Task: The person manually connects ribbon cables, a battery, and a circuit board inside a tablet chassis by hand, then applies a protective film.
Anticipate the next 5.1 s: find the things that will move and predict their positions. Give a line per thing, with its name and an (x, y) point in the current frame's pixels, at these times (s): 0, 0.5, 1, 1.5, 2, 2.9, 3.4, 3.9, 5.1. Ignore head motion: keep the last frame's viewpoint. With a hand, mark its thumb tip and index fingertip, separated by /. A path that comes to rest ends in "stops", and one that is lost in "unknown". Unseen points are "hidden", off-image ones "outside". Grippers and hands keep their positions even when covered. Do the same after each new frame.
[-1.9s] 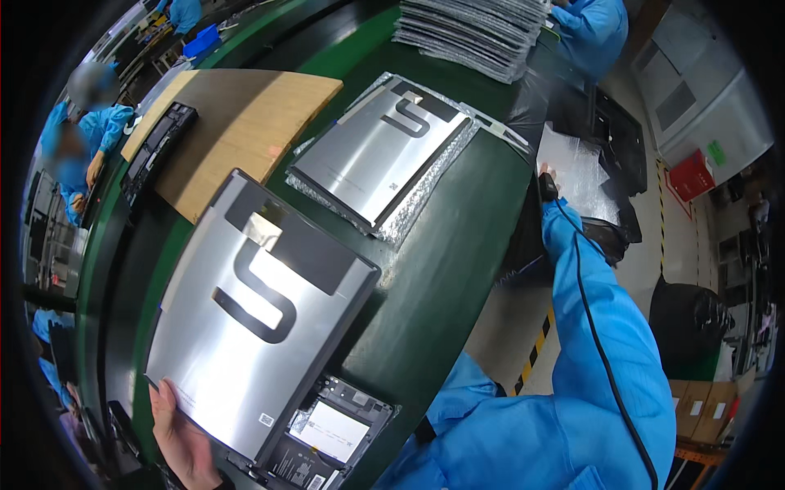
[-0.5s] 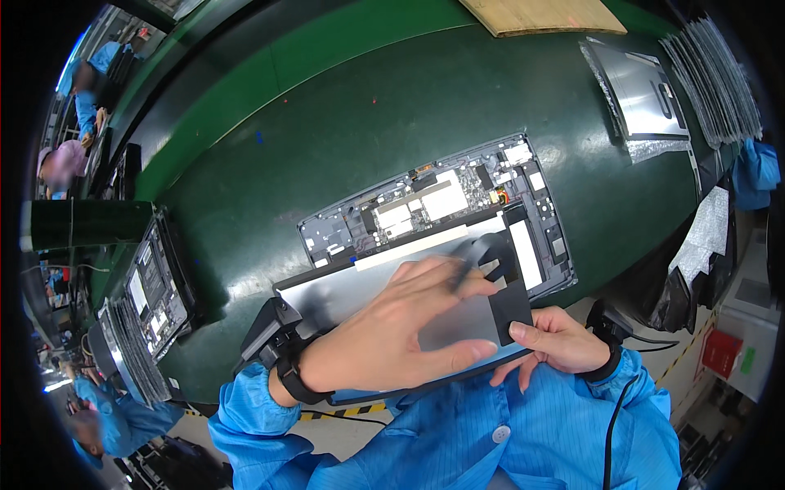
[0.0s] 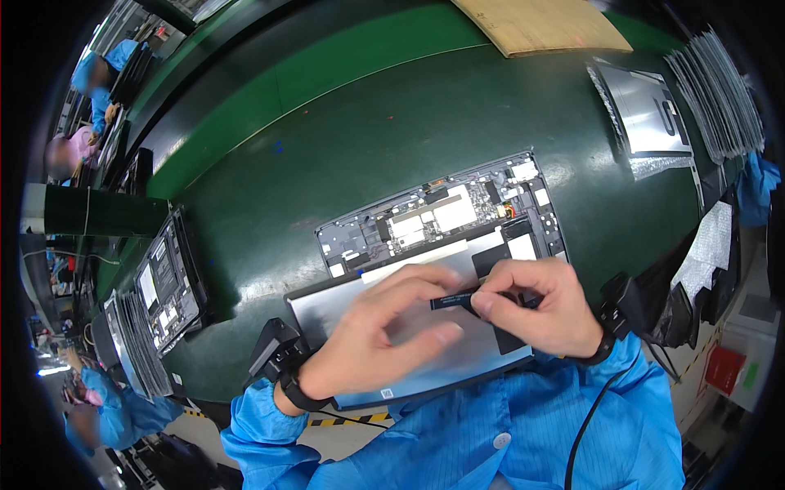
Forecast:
silver display panel with ribbon cable: (411, 321) (390, 342) (358, 334) (356, 334) (357, 337) (357, 343) (361, 339) (364, 329) (320, 296)
open tablet chassis: (442, 227) (442, 227) (442, 227) (442, 227) (442, 227) (442, 227) (442, 227) (442, 227) (391, 166)
left hand: (452, 322)/(458, 303) (436, 287)/(427, 300) (396, 268)/(395, 244) (408, 251)/(404, 239) (406, 249)/(402, 237) (392, 289)/(412, 256) (391, 294)/(408, 258) (394, 283)/(417, 249) (403, 335)/(374, 252)
right hand: (473, 311)/(476, 307) (470, 301)/(451, 286) (442, 287)/(438, 275) (445, 281)/(439, 263) (444, 281)/(435, 264) (437, 276)/(424, 257) (442, 294)/(427, 262) (451, 293)/(426, 261) (521, 182)/(507, 150)

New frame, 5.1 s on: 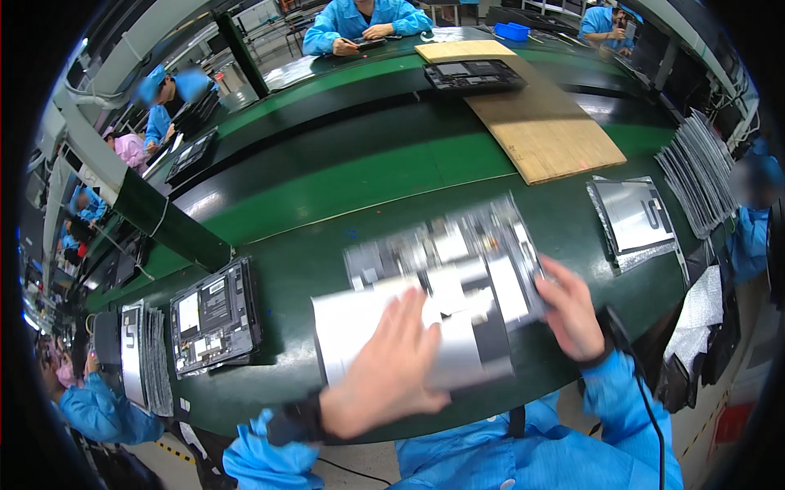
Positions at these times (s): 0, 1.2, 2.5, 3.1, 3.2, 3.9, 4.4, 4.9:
silver display panel with ribbon cable: (411, 331) (348, 176) stops
open tablet chassis: (448, 260) (337, 143) stops
open tablet chassis: (473, 76) (490, 78) (482, 304) (491, 309) (491, 310) (491, 314) (495, 315) (517, 334)
left hand: (438, 391)/(427, 321) (429, 88)/(428, 86) (392, 316)/(385, 292) (488, 335)/(509, 302) (487, 336)/(511, 303) (489, 329)/(517, 298) (495, 314)/(517, 289) (556, 268)/(562, 250)
right hand: (537, 277)/(528, 255) (464, 228)/(460, 204) (519, 304)/(517, 298) (528, 294)/(531, 292) (529, 295)/(532, 293) (532, 300)/(539, 294) (530, 296)/(521, 267) (615, 243)/(631, 210)

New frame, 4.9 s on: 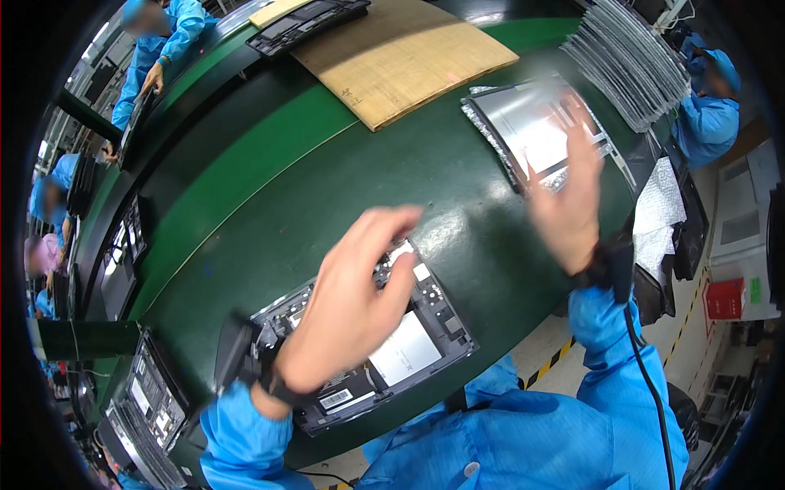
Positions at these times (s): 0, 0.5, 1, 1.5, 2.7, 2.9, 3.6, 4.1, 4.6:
silver display panel with ribbon cable: (534, 126) (505, 127) (348, 210) (365, 247) (323, 397) (315, 399) stops
bubble wrap sheet: (552, 179) (515, 198) (663, 198) (655, 227) (647, 241) stops
left hand: (414, 249)/(423, 216) (457, 127)/(457, 144) (200, 264)/(215, 236) (222, 301)/(233, 265) (389, 430)/(389, 399) (378, 411)/(381, 399) (331, 348)/(327, 360) (316, 330)/(312, 322) (308, 340)/(304, 332)
right hand: (512, 176)/(528, 127) (524, 187)/(558, 152) (671, 233)/(676, 219) (638, 212)/(641, 203) (434, 392)/(432, 398) (422, 384)/(420, 362) (373, 370)/(345, 363) (373, 363)/(338, 344) (366, 367)/(331, 344)

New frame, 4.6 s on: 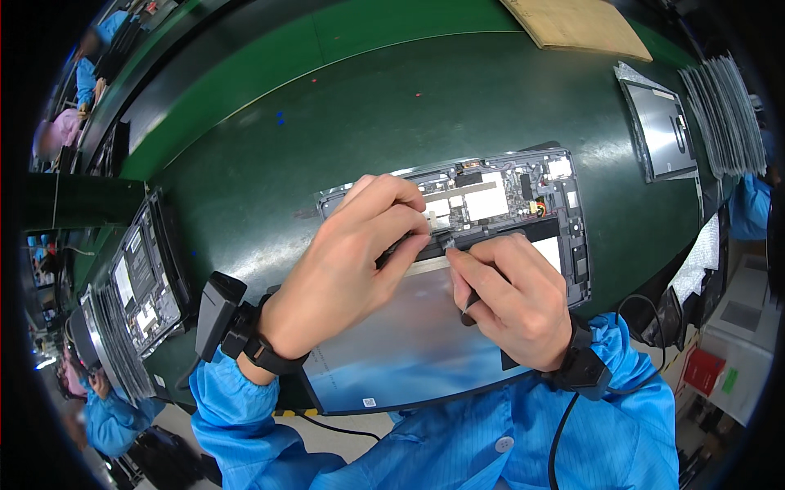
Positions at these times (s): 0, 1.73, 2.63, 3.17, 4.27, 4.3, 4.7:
silver display panel with ribbon cable: (411, 333) (397, 350) (399, 353) (397, 356) (182, 75) stops
open tablet chassis: (459, 228) (459, 228) (459, 228) (462, 249) outside stops
open tablet chassis: outside outside outside outside outside outside (471, 5)
left hand: (418, 243)/(421, 230) (408, 279)/(430, 243) (408, 278)/(443, 244) (440, 406)/(416, 323) outside outside outside
right hand: (472, 294)/(461, 254) (456, 276)/(449, 248) (452, 288)/(444, 249) (573, 283)/(580, 237) (408, 39)/(403, 17) (410, 39)/(405, 18) (533, 95)/(498, 88)

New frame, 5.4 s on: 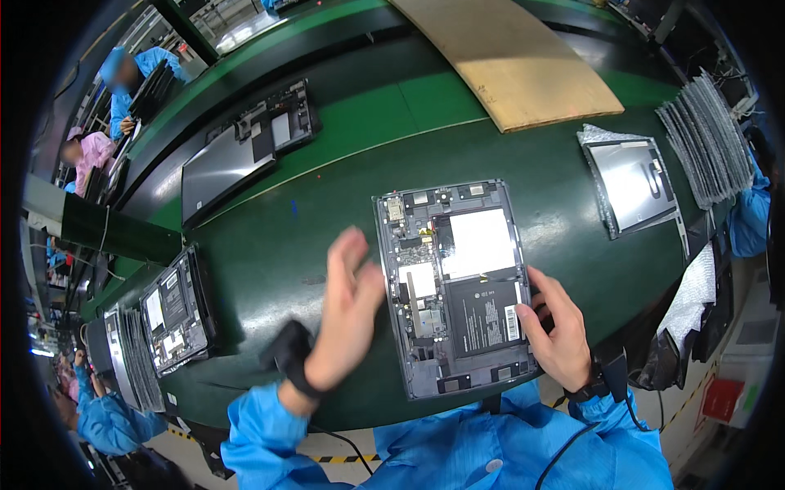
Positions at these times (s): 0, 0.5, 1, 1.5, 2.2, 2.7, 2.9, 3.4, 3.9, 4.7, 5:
open tablet chassis: (456, 288) (428, 298) (446, 320) (453, 313) (446, 315) (458, 320) (458, 317) (496, 326) stops
silver display panel with ribbon cable: (632, 183) (632, 183) (632, 183) (632, 183) (632, 183) (632, 183) (632, 183) (632, 183) (591, 173) (589, 187) (591, 193)
bubble wrap sheet: (599, 135) (599, 135) (599, 135) (599, 135) (599, 135) (599, 135) (599, 135) (599, 135) (599, 135) (599, 135) (639, 214)
left hand: (391, 273)/(359, 225) (385, 261)/(411, 226) (447, 291)/(478, 265) (452, 312)/(490, 281) (453, 297)/(492, 275) (463, 273)/(485, 261) (465, 270)/(486, 249) (574, 203)/(569, 190) (565, 147)/(551, 165) (560, 163)/(527, 123) (577, 190)/(538, 160)
right hand: (521, 307)/(531, 269) (494, 399)/(481, 362) (501, 289)/(500, 281) (509, 287)/(514, 281) (513, 284)/(517, 276) (509, 275)/(501, 250) (507, 277)/(493, 213) (643, 207)/(667, 193) (617, 232)/(649, 210) (615, 225)/(661, 200) (625, 219)/(644, 202)

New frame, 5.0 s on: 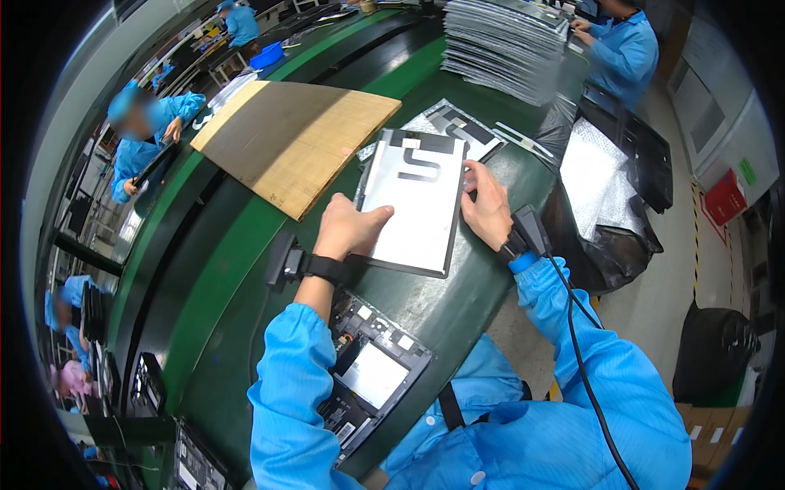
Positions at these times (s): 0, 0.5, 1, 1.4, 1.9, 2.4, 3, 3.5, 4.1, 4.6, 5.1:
silver display panel with ribbon cable: (411, 200) (365, 238) (319, 404) (372, 450) (373, 429) (348, 435) (335, 441) (344, 449) (340, 449) (344, 451) (348, 450)
bubble wrap sheet: (466, 178) (590, 173) (563, 178) (545, 226) stops
left hand: (390, 213)/(351, 212) (314, 243)/(312, 224) (279, 431)/(270, 402) (272, 447)/(265, 434) (309, 476)/(287, 453) (368, 454)/(353, 427) (366, 438)/(369, 427) (328, 397)/(332, 404) (313, 405)/(300, 391) (312, 389)/(304, 382) unknown
right hand: (459, 192)/(464, 163) (608, 177)/(609, 164) (580, 146)/(582, 134) (436, 403)/(429, 413) (425, 398)/(424, 409) (421, 406)/(422, 416) (359, 423)/(352, 411) (364, 389)/(331, 382) (356, 402)/(334, 394) stops

